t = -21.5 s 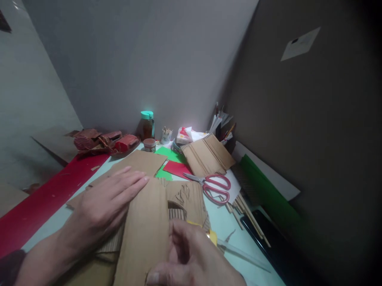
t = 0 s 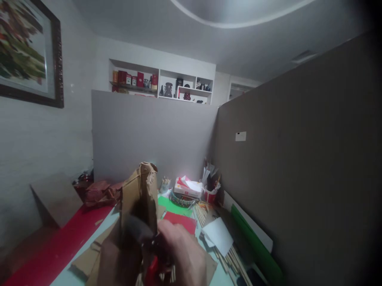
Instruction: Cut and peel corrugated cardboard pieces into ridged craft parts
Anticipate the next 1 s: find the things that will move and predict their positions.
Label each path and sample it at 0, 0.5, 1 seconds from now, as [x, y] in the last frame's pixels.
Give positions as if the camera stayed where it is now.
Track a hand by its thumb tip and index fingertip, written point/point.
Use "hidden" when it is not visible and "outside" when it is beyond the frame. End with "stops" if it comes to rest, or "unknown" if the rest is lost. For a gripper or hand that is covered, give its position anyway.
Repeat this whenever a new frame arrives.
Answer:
red-handled scissors: [152, 254] [160, 217] [193, 228]
right hand: [159, 243]/[150, 229] [161, 231]/[160, 208] [179, 217]/[181, 204]

